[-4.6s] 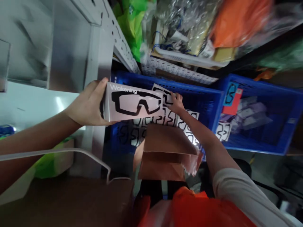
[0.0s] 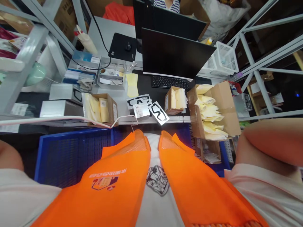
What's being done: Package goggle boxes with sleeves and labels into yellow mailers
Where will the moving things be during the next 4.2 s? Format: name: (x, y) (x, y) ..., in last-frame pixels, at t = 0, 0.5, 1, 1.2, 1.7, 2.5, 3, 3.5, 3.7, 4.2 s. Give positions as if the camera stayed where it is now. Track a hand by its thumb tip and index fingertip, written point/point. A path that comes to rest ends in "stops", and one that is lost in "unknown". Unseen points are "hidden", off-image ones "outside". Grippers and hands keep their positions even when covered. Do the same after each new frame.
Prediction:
silver goggle box: (159, 113) (159, 113) (159, 113) (156, 112) (157, 115) (157, 106) (157, 107) (157, 107) (157, 107) hidden

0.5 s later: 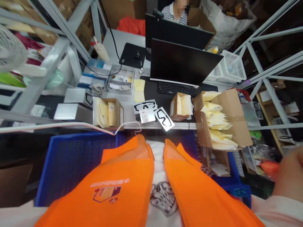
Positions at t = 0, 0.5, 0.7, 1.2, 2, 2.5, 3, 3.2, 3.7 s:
silver goggle box: (164, 119) (164, 119) (162, 116) (163, 118) (163, 109) (163, 111) (163, 111) (163, 111) hidden

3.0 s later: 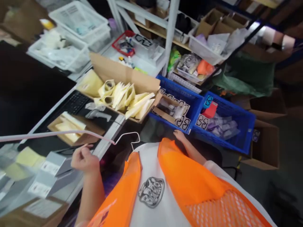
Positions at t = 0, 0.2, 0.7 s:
right hand: (174, 133)/(173, 132) (183, 130)/(181, 129) (188, 113)/(187, 114)

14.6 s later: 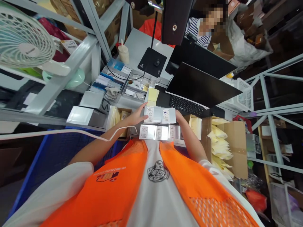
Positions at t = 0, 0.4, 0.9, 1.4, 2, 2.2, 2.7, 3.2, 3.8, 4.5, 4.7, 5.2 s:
yellow sticker sheets: (152, 96) (152, 96) (153, 96) (154, 98) (155, 88) (127, 83) (143, 158) (174, 160) (152, 168) (162, 146) (165, 147) (150, 136)
left hand: (148, 117)/(147, 103) (146, 93)/(149, 96) (158, 104)/(153, 100) (156, 103)/(153, 99) (150, 92)/(149, 91) (125, 91)/(125, 87) (146, 177)/(141, 153) (175, 180)/(169, 164) (154, 172)/(155, 163) (158, 164)/(159, 164) (158, 161)/(160, 161) (147, 151)/(152, 148)

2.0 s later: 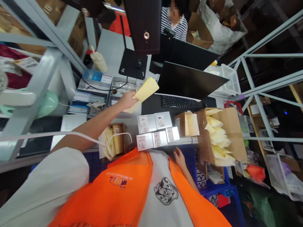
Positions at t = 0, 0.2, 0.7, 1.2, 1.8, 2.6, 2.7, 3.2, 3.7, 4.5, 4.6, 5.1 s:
yellow sticker sheets: (143, 94) (109, 98) (145, 185) (179, 172) (157, 189) (163, 160) (166, 160) (148, 156) (138, 162) (34, 196) (41, 190) (89, 175)
left hand: (138, 100)/(136, 98) (109, 107)/(109, 102) (153, 207)/(143, 176) (184, 194)/(174, 175) (161, 192)/(159, 180) (163, 180)/(163, 178) (163, 177)/(164, 175) (149, 172)/(152, 166) (139, 171)/(143, 161) (50, 197)/(43, 191) (54, 192)/(50, 186) (89, 185)/(96, 164)
right hand: (174, 151)/(174, 148) (172, 154)/(171, 151) (168, 187)/(151, 166) (184, 169)/(175, 157) (159, 193)/(162, 191) (164, 178)/(166, 184) (164, 175)/(166, 182) (150, 172)/(152, 178) (151, 160)/(151, 162) (153, 126)/(155, 127) (152, 131)/(151, 125) (142, 147)/(143, 144)

